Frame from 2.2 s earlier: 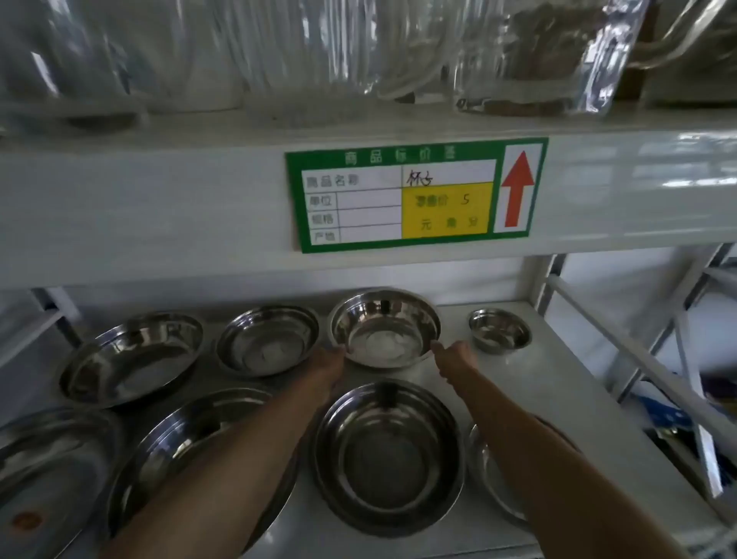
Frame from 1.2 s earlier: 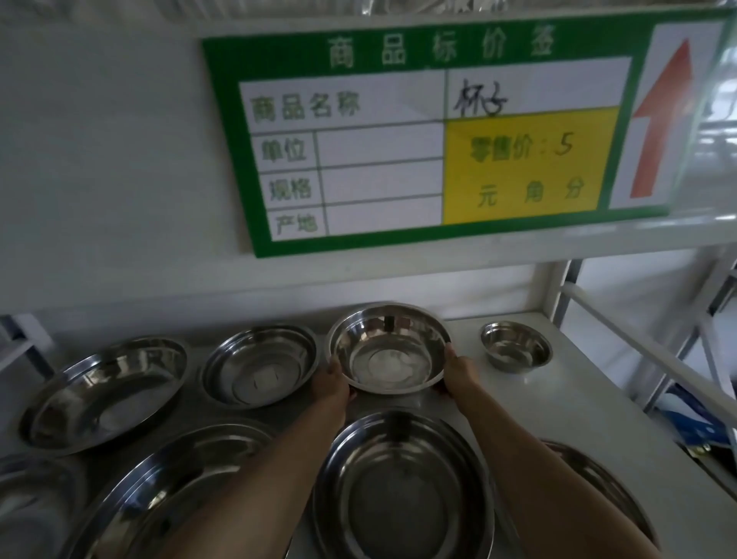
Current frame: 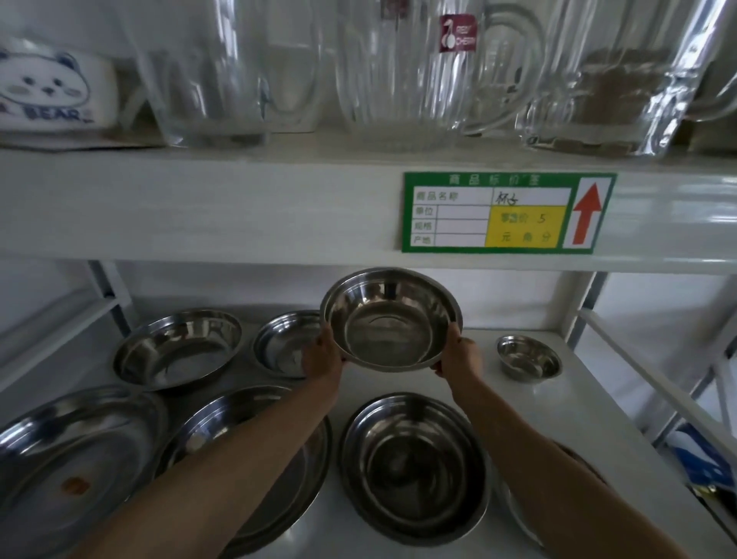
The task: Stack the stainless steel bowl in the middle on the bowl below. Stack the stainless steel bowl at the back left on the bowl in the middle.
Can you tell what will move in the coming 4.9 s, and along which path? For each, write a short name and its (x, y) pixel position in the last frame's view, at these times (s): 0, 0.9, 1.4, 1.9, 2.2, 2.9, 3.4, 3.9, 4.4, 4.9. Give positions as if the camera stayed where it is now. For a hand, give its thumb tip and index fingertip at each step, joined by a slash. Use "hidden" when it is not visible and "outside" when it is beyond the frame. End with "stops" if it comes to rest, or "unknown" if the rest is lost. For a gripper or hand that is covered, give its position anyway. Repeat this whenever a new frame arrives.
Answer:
stainless steel bowl: (391, 319) (279, 377) (257, 421) (254, 444) (259, 447) (264, 447) (270, 453) (279, 466) stops
left hand: (325, 319)/(344, 334) (177, 401)/(206, 406) (133, 464)/(161, 488) (131, 498)/(140, 523) (137, 498)/(155, 514) (144, 493)/(139, 499) (138, 498)/(142, 512) (133, 388)/(144, 402) (106, 343)/(117, 362) (113, 337)/(95, 352)
right hand: (452, 320)/(431, 349) (349, 384)/(340, 403) (324, 436)/(318, 454) (315, 452)/(315, 465) (317, 452)/(323, 459) (315, 456)/(331, 453) (317, 439)/(322, 444) (233, 374)/(236, 389) (208, 338)/(216, 361) (225, 342)/(239, 361)

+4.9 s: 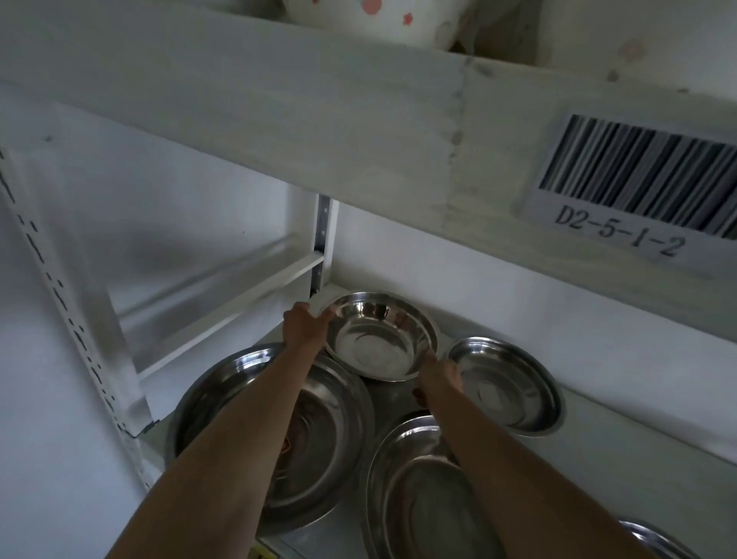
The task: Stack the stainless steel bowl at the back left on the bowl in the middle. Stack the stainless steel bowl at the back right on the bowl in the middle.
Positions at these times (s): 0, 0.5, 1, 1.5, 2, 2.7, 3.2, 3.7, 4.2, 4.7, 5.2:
stainless steel bowl: (380, 337) (379, 337) (379, 333) (387, 315) (422, 329) (472, 463) (475, 517) (469, 534) (463, 531) (463, 531) (471, 530)
left hand: (334, 302)/(309, 306) (334, 312)/(318, 319) (334, 312)/(319, 320) (331, 296)/(327, 315) (355, 308)/(348, 323) (384, 442)/(376, 485) (385, 498)/(379, 540) (382, 512)/(373, 534) (386, 517)/(371, 530) (380, 509)/(359, 509) (484, 444)/(468, 452)
right hand: (426, 347)/(425, 369) (420, 352)/(414, 364) (423, 349)/(413, 361) (442, 336)/(425, 348) (498, 354)/(473, 373) (575, 494)/(551, 506) (577, 545)/outside (568, 557)/outside (552, 557)/outside (582, 552)/(582, 552) (598, 480)/(593, 494)

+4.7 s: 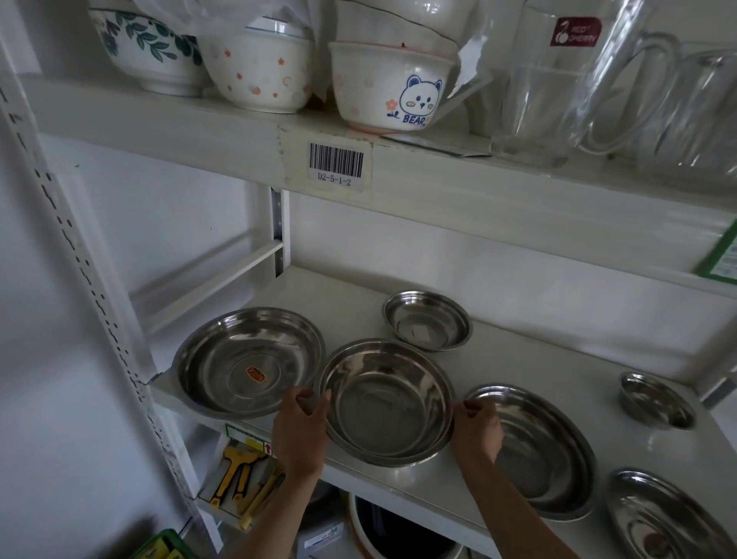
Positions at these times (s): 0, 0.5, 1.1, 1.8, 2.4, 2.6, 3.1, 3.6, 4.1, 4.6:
steel bowl with white sticker: (427, 320) (427, 320) (427, 320) (426, 322) (432, 313) (442, 304) (481, 305) (534, 366) (536, 432) (534, 443)
left hand: (325, 389)/(312, 394) (389, 340)/(381, 349) (399, 306)/(385, 316) (394, 312)/(378, 321) (399, 308)/(389, 316) (408, 298)/(399, 311) (442, 299)/(436, 314) (489, 362)/(475, 382) (491, 434)/(485, 457) (489, 443)/(482, 464)
right hand: (462, 403)/(465, 405) (471, 358)/(472, 370) (461, 332)/(453, 356) (459, 332)/(457, 351) (463, 336)/(460, 341) (475, 329)/(469, 334) (528, 327)/(518, 335) (601, 391)/(585, 406) (605, 457)/(591, 473) (601, 467)/(593, 478)

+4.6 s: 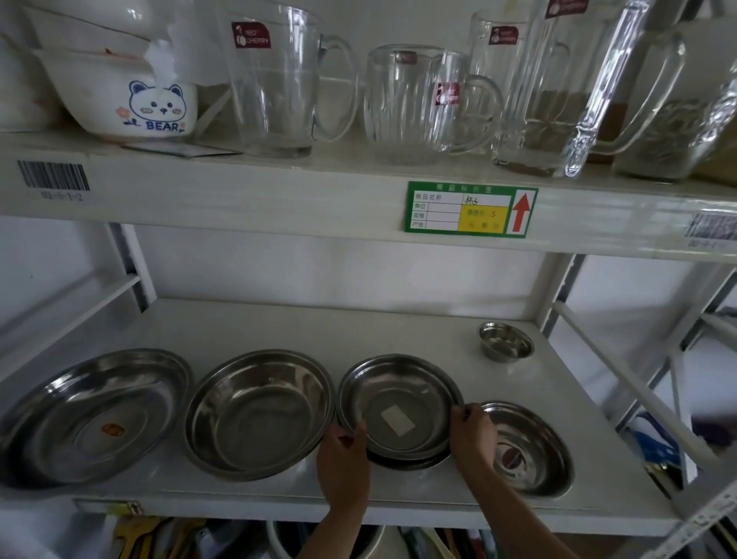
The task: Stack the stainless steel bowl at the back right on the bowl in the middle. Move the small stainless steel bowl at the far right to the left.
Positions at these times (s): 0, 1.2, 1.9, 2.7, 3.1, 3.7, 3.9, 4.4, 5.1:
small stainless steel bowl: (506, 341) (506, 341) (506, 341) (507, 341) (514, 345) (572, 390) (591, 418) (608, 451) (622, 454)
left hand: (361, 420)/(358, 442) (370, 425)/(356, 428) (437, 360)/(438, 377) (463, 355)/(464, 372) (461, 359)/(465, 375) (486, 371)/(492, 386) (498, 377)/(502, 394) (519, 393)/(525, 411) (518, 384)/(522, 400)
right hand: (459, 409)/(456, 421) (462, 406)/(471, 398) (530, 360)/(526, 367) (513, 351)/(513, 361) (525, 368)/(522, 367) (590, 416)/(583, 418) (612, 447)/(608, 449) (633, 485)/(622, 491) (661, 461)/(654, 493)

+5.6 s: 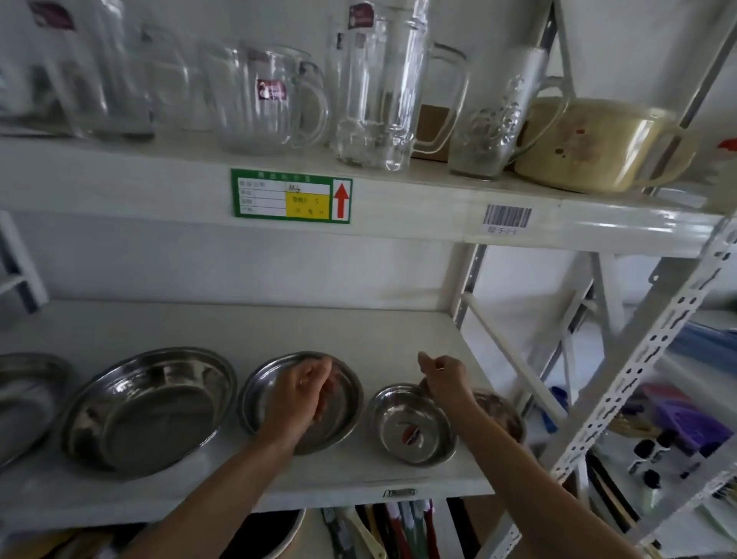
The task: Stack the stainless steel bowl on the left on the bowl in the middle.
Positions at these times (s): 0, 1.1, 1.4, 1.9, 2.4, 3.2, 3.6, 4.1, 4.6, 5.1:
stainless steel bowl: (150, 411) (160, 411) (158, 412) (159, 390) (57, 359) outside outside outside outside outside
wide steel dish with orange sticker: (28, 406) (28, 406) (28, 406) (28, 406) (28, 406) (28, 406) (28, 406) (28, 406) (57, 499) (52, 495)
left hand: (326, 359)/(335, 379) (62, 463)/(73, 461) (62, 457)/(72, 456) (62, 426)/(69, 433) outside outside outside outside outside outside
right hand: (419, 353)/(420, 377) (228, 354)/(240, 368) (221, 361)/(230, 371) (229, 347)/(230, 360) (152, 313)/(150, 330) (54, 359)/(61, 367) (56, 370)/(63, 382) (56, 368)/(75, 371) (62, 359)/(82, 381) (82, 369)/(86, 393)

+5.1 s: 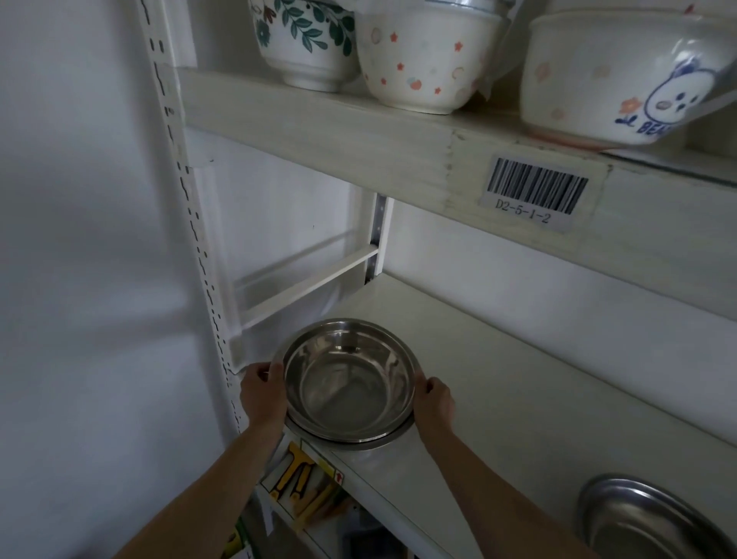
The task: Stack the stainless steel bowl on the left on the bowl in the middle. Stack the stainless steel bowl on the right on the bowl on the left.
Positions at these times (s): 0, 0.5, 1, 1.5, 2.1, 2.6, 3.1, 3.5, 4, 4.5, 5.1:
stainless steel bowl: (349, 382) (414, 410) (470, 450) (478, 461) (536, 536) stops
steel bowl with white sticker: (651, 524) (651, 524) (651, 524) (651, 524) (651, 524) (651, 524) outside outside outside (552, 457) (485, 454)
wide steel dish with orange sticker: (349, 445) (419, 492) (478, 548) outside outside stops
left hand: (278, 362)/(282, 367) (338, 368)/(338, 370) (383, 380)/(382, 387) (388, 384)/(379, 387) (562, 478)/(547, 468) outside (578, 529)/(568, 556) (586, 533)/(585, 553) (566, 471)/(567, 483) (436, 410)/(439, 428) (404, 418)/(386, 419)
right hand: (422, 371)/(423, 399) (487, 417)/(487, 449) (540, 473)/(528, 501) (553, 492)/(535, 509) outside outside outside outside outside (602, 470)/(583, 498) (546, 458)/(529, 476)

